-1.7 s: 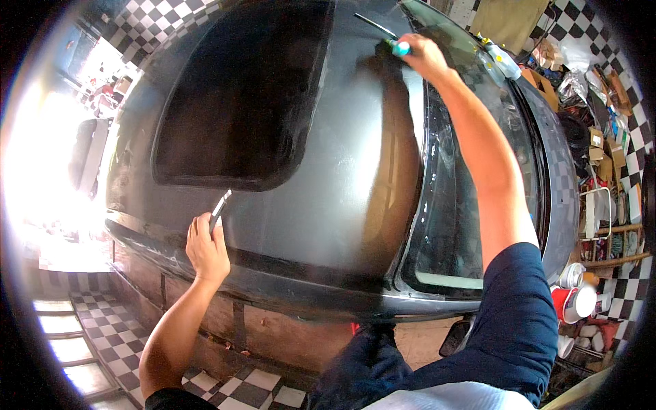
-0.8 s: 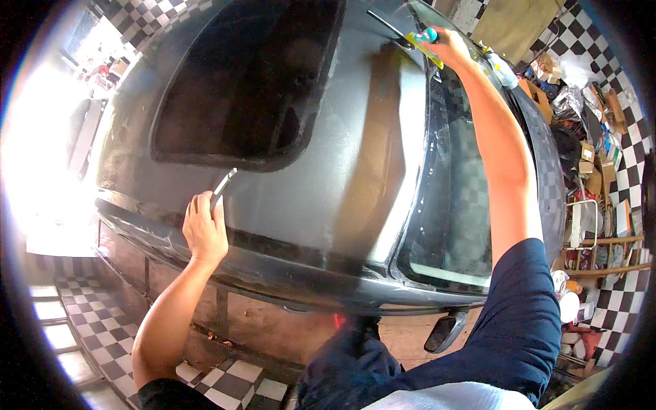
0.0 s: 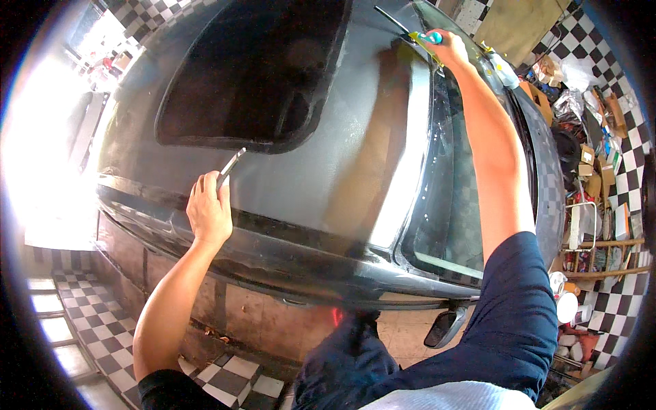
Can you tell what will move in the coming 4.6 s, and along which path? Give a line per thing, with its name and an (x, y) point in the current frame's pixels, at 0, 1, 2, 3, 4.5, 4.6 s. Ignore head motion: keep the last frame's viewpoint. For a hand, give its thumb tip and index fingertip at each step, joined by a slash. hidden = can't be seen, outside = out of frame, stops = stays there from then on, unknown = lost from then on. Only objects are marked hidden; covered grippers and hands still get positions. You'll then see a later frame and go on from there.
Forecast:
teal and green squeegee: (429, 40) (416, 198) (409, 260) (376, 22) (366, 81) (376, 87)
slim metal utility knife: (230, 166) (224, 150) (232, 150) (233, 164) (240, 153) (240, 154)
left hand: (222, 184)/(215, 173) (222, 168)/(213, 160) (228, 167)/(219, 161) (227, 181)/(219, 176) (230, 175)/(222, 168) (231, 175)/(223, 169)
right hand: (424, 42)/(428, 31) (414, 208)/(417, 197) (412, 264)/(407, 253) (367, 25)/(376, 19) (360, 76)/(361, 71) (375, 80)/(375, 75)

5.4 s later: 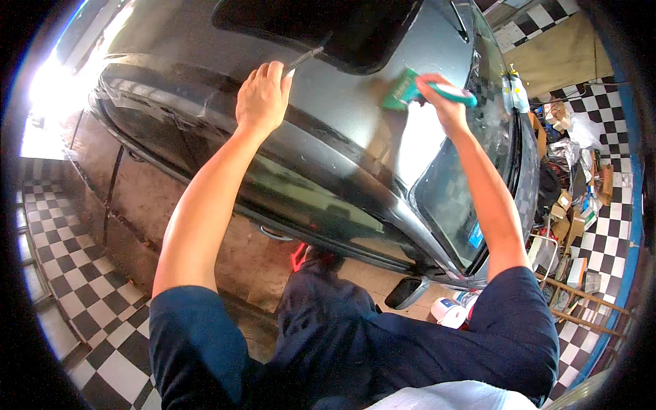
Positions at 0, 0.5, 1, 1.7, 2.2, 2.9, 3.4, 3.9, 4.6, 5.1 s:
teal and green squeegee: (422, 89) outside (340, 39) (394, 32) (491, 131) (492, 142) (387, 55) (488, 245) (372, 299) (354, 301)
slim metal utility knife: (302, 59) (305, 58) (293, 60) (292, 52) (297, 54) (292, 56) (292, 50) (298, 44) (334, 271) (312, 274)
left hand: (289, 73)/(278, 67) (293, 72)/(280, 72) (288, 72)/(274, 76) (285, 66)/(270, 69) (289, 68)/(275, 69) (283, 69)/(269, 72) (283, 67)/(269, 69) (287, 60)/(277, 63) (351, 281)/(352, 287) (336, 288)/(339, 287)
right hand: (421, 85)/(420, 80) outside (336, 36)/(336, 30) (406, 16)/(405, 16) (485, 124)/(485, 119) (488, 131)/(489, 130) (389, 53)/(389, 47) (476, 235)/(477, 231) (367, 314)/(370, 300) (374, 344)/(380, 314)

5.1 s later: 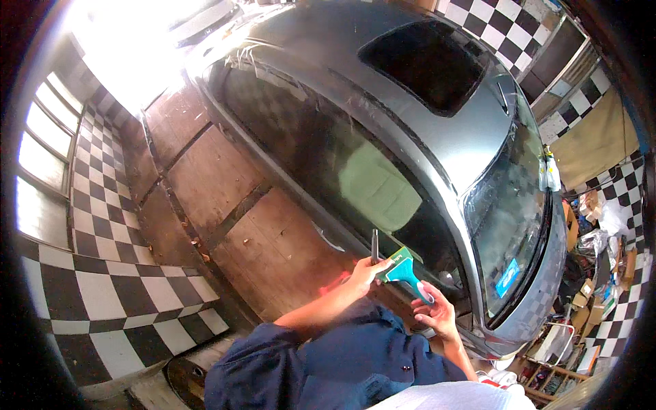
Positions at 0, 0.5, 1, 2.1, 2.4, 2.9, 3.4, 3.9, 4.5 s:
teal and green squeegee: (405, 274) (453, 261) (485, 173) (419, 94) (419, 67) (457, 134) (388, 74) (474, 190) (465, 139)
slim metal utility knife: (374, 247) (395, 180) (371, 64) (387, 77) (385, 75) (378, 74) (373, 69) (377, 71) (370, 71)
left hand: (391, 263)/(392, 267) (399, 188)/(402, 193) (367, 74)/(362, 74) (376, 84)/(370, 85) (370, 85)/(362, 85) (372, 83)/(364, 83) (367, 78)/(360, 79) (372, 80)/(364, 80) (367, 79)/(358, 80)
right hand: (414, 315)/(425, 285) (455, 283)/(464, 272) (496, 190)/(498, 179) (431, 96)/(425, 90) (425, 71)/(416, 62) (471, 141)/(465, 133) (404, 79)/(397, 73) (490, 199)/(482, 187) (477, 151)/(473, 146)

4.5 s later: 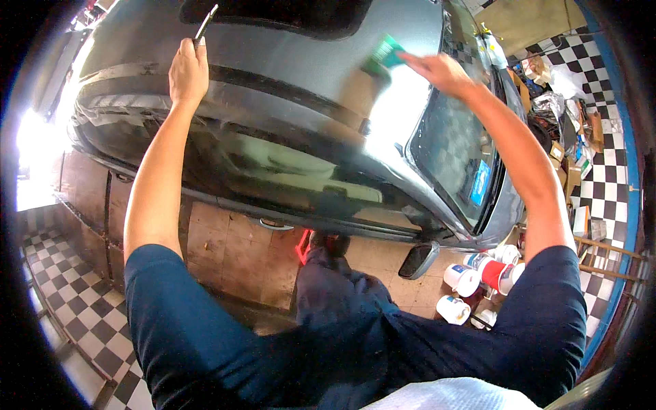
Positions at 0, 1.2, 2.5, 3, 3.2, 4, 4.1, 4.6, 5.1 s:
teal and green squeegee: (390, 54) (412, 53) (401, 1) outside outside outside outside (398, 1) outside
slim metal utility knife: (205, 24) (199, 27) (198, 34) (198, 41) (225, 19) (209, 35) (208, 35) (213, 30) (217, 28)
left hand: (205, 39)/(195, 46) (199, 42)/(188, 48) (196, 48)/(186, 51) (197, 53)/(189, 55) (205, 46)/(197, 49) (202, 50)/(193, 55) (203, 48)/(195, 55) (207, 47)/(198, 52) (212, 43)/(202, 48)
right hand: (414, 68)/(405, 61) (434, 65)/(424, 52) (421, 6)/outside outside outside outside outside outside/(410, 3) outside

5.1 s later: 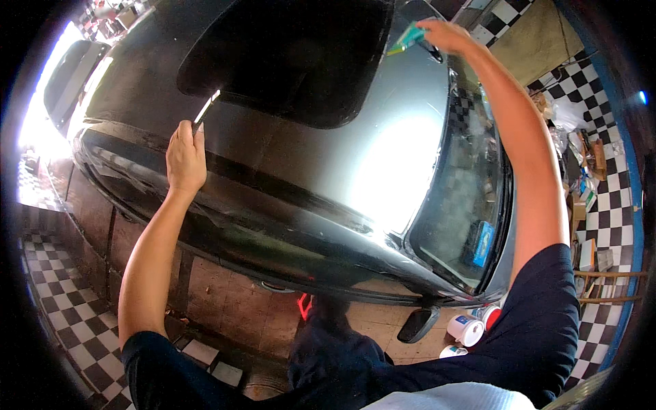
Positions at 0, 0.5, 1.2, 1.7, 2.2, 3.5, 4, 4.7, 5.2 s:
teal and green squeegee: (411, 37) (402, 62) (403, 64) (386, 51) (439, 100) (386, 68) (392, 55) (393, 42) (399, 38)
slim metal utility knife: (206, 108) (198, 116) (198, 115) (200, 113) (204, 113) (195, 116) (196, 116) (193, 124) (199, 121)
left hand: (201, 126)/(192, 129) (193, 132)/(186, 134) (193, 133)/(186, 136) (193, 133)/(186, 135) (197, 132)/(190, 132) (191, 133)/(184, 136) (191, 134)/(184, 136) stops
right hand: (424, 33)/(414, 24) (416, 59)/(412, 53) (415, 63)/(410, 60) (387, 50)/(390, 42) (443, 102)/(449, 99) (388, 65)/(388, 58) (394, 54)/(391, 49) (395, 40)/(389, 33) (392, 29)/(395, 28)

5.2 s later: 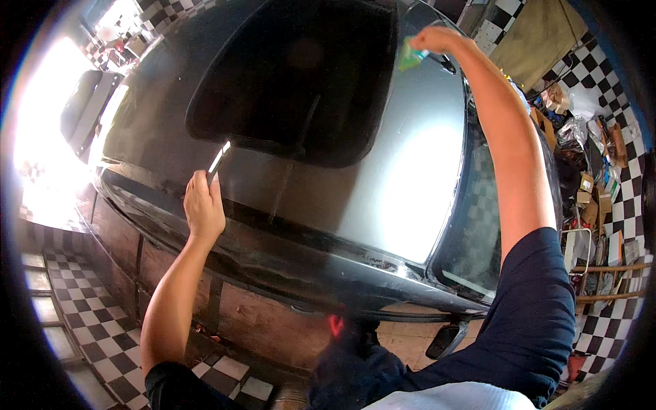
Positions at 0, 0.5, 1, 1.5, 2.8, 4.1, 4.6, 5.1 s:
teal and green squeegee: (414, 53) (412, 64) (398, 71) (386, 60) (364, 107) (395, 133) (464, 202) (395, 132)
slim metal utility knife: (218, 160) (220, 155) (221, 151) (224, 147) (223, 144) (219, 141) (221, 141) (213, 143)
left hand: (213, 178)/(206, 178) (214, 174)/(207, 175) (216, 168)/(209, 169) (219, 166)/(211, 166) (217, 165)/(209, 166) (216, 161)/(208, 163) stops
right hand: (406, 45)/(409, 43) (409, 61)/(417, 57) (398, 71)/(401, 60) (398, 68)/(394, 49) (386, 123)/(375, 101) (411, 138)/(404, 117) (468, 194)/(468, 180) (403, 143)/(398, 122)

